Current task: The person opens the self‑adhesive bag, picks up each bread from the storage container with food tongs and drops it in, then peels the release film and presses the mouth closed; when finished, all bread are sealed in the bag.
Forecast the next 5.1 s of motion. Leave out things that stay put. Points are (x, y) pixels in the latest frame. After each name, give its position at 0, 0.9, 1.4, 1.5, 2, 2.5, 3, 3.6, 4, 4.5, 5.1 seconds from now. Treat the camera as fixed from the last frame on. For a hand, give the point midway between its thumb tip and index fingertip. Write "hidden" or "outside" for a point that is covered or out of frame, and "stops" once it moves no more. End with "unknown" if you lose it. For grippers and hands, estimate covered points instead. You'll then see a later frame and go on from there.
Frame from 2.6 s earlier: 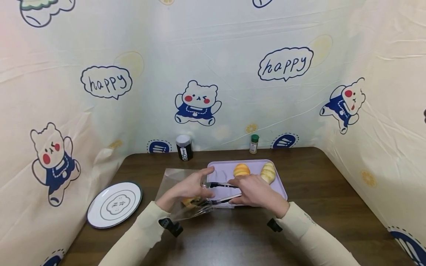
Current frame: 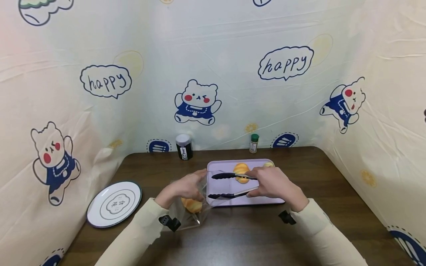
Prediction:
clear self-adhesive plastic bag: (190, 203) (186, 201) (184, 200) (184, 200) (187, 199) (188, 197) (189, 196) stops
black and steel food tongs: (244, 185) (262, 169) (265, 173) (266, 174) (266, 175) (263, 173) (259, 173) (253, 182) (249, 189) (248, 185) (240, 186)
round orange striped bread: (242, 173) (242, 173) (242, 173) (242, 173) (241, 173) (237, 169) (228, 167) (216, 183) (213, 193) (214, 188) (209, 188)
left hand: (199, 186) (190, 179) (191, 182) (192, 184) (196, 185) (197, 185) stops
right hand: (241, 187) (262, 172) (265, 175) (266, 176) (265, 178) (263, 175) (260, 175) (254, 184) (249, 190) (247, 187) (240, 188)

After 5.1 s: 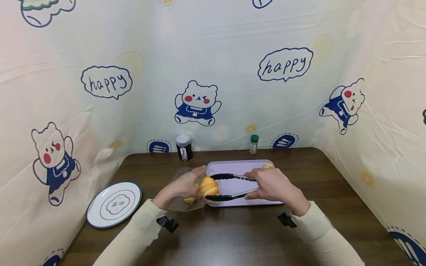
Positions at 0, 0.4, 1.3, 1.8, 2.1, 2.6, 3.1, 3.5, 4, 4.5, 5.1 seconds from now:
clear self-adhesive plastic bag: (188, 194) (190, 193) (195, 190) (194, 191) (194, 191) (199, 195) (202, 194) (202, 195) (199, 193) (196, 192) (193, 188)
black and steel food tongs: (240, 187) (233, 191) (226, 189) (228, 190) (229, 190) (224, 190) (223, 191) (223, 190) (227, 189) (240, 185) (259, 175)
golden-orange croissant bread: (190, 199) (193, 201) (197, 202) (198, 202) (198, 202) (195, 203) (195, 204) (195, 204) (196, 203) (194, 201) (191, 198)
round orange striped bread: (209, 188) (208, 193) (203, 188) (204, 190) (203, 189) hidden hidden hidden (205, 189) (202, 186) (198, 183)
left hand: (200, 183) (202, 183) (207, 183) (204, 182) (205, 183) (210, 185) (213, 186) (214, 185) (208, 185) (203, 182) (199, 179)
right hand: (240, 188) (236, 191) (224, 190) (229, 190) (230, 192) (226, 191) (224, 192) (225, 191) (229, 189) (238, 186) (260, 177)

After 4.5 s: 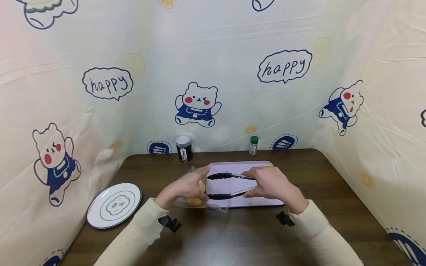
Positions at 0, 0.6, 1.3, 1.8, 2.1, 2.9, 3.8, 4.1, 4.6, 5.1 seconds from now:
black and steel food tongs: (240, 185) (259, 176) (281, 174) (281, 177) (277, 177) (287, 187) (286, 188) (286, 187) (279, 185) (275, 187)
long pale yellow striped bread: (270, 166) (270, 166) (270, 166) (266, 176) (264, 177) (262, 175) (262, 175) (260, 174) (249, 171) (239, 174)
right hand: (238, 186) (260, 178) (285, 181) (286, 186) (282, 184) (291, 196) (290, 198) (290, 196) (283, 190) (279, 191)

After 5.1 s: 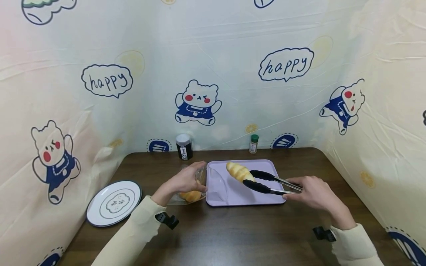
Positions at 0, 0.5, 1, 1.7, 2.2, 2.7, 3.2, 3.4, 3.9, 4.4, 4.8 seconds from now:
black and steel food tongs: (275, 186) (272, 189) (270, 194) (259, 191) (250, 190) (243, 188) (238, 188) (235, 187) (237, 186) (239, 189) (235, 186)
long pale yellow striped bread: (240, 174) (232, 179) (228, 188) (220, 185) (214, 183) (210, 181) (209, 181) (207, 181) (206, 180) (205, 180) (203, 178)
right hand: (279, 190) (276, 191) (276, 195) (262, 193) (254, 192) (246, 192) (241, 191) (238, 190) (240, 189) (242, 191) (238, 188)

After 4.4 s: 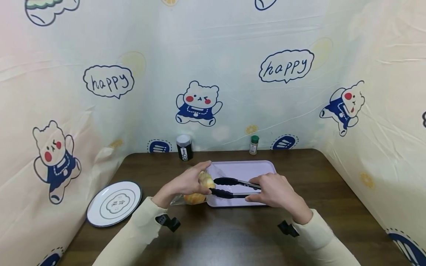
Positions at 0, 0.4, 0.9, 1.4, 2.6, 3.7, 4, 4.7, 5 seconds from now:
clear self-adhesive plastic bag: (197, 188) (200, 189) (199, 189) (199, 189) (201, 188) (197, 184) (199, 177) (208, 169) (212, 168)
black and steel food tongs: (239, 190) (235, 187) (234, 187) (247, 184) (294, 172) (301, 181) (302, 182) stops
golden-orange croissant bread: (195, 199) (197, 201) (197, 201) (197, 200) (197, 199) (191, 195) (193, 190) (202, 183) (206, 181)
round orange striped bread: hidden hidden hidden hidden hidden hidden (202, 179) (210, 173) (214, 170)
long pale yellow striped bread: (206, 180) (204, 179) (204, 179) (205, 180) (205, 180) (196, 175) (194, 169) (201, 162) (206, 161)
left hand: (206, 177) (211, 181) (209, 180) (206, 179) (206, 179) (197, 171) (194, 164) (200, 155) (202, 154)
right hand: (242, 192) (238, 189) (237, 190) (250, 186) (294, 176) (300, 192) (299, 181) (268, 171) (252, 177)

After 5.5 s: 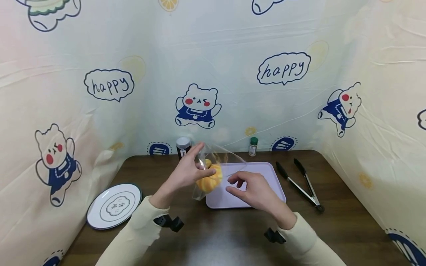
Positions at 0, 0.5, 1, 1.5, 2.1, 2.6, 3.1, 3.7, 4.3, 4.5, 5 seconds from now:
clear self-adhesive plastic bag: (213, 171) (213, 171) (221, 174) (230, 183) (235, 185) (239, 185) (240, 182) (240, 182) (236, 177) (233, 175) (228, 177)
golden-orange croissant bread: (208, 184) (209, 185) (215, 186) (232, 199) (238, 201) (246, 205) (248, 202) (249, 201) (244, 192) (239, 190) (232, 194)
round orange striped bread: (216, 173) (215, 173) (221, 179) (236, 187) (242, 189) (247, 190) (249, 188) (249, 187) (245, 180) (240, 179) (232, 182)
long pale yellow striped bread: (208, 163) (207, 164) (213, 175) (219, 188) (224, 195) (230, 205) (233, 203) (234, 202) (227, 194) (221, 192) (212, 194)
left hand: (204, 156) (205, 157) (204, 155) (198, 158) (203, 159) (205, 163) (208, 168) (209, 168) (202, 157) (199, 154) (200, 152)
right hand: (221, 186) (215, 181) (224, 172) (232, 163) (239, 163) (243, 161) (245, 159) (247, 158) (256, 155) (257, 156) (253, 163)

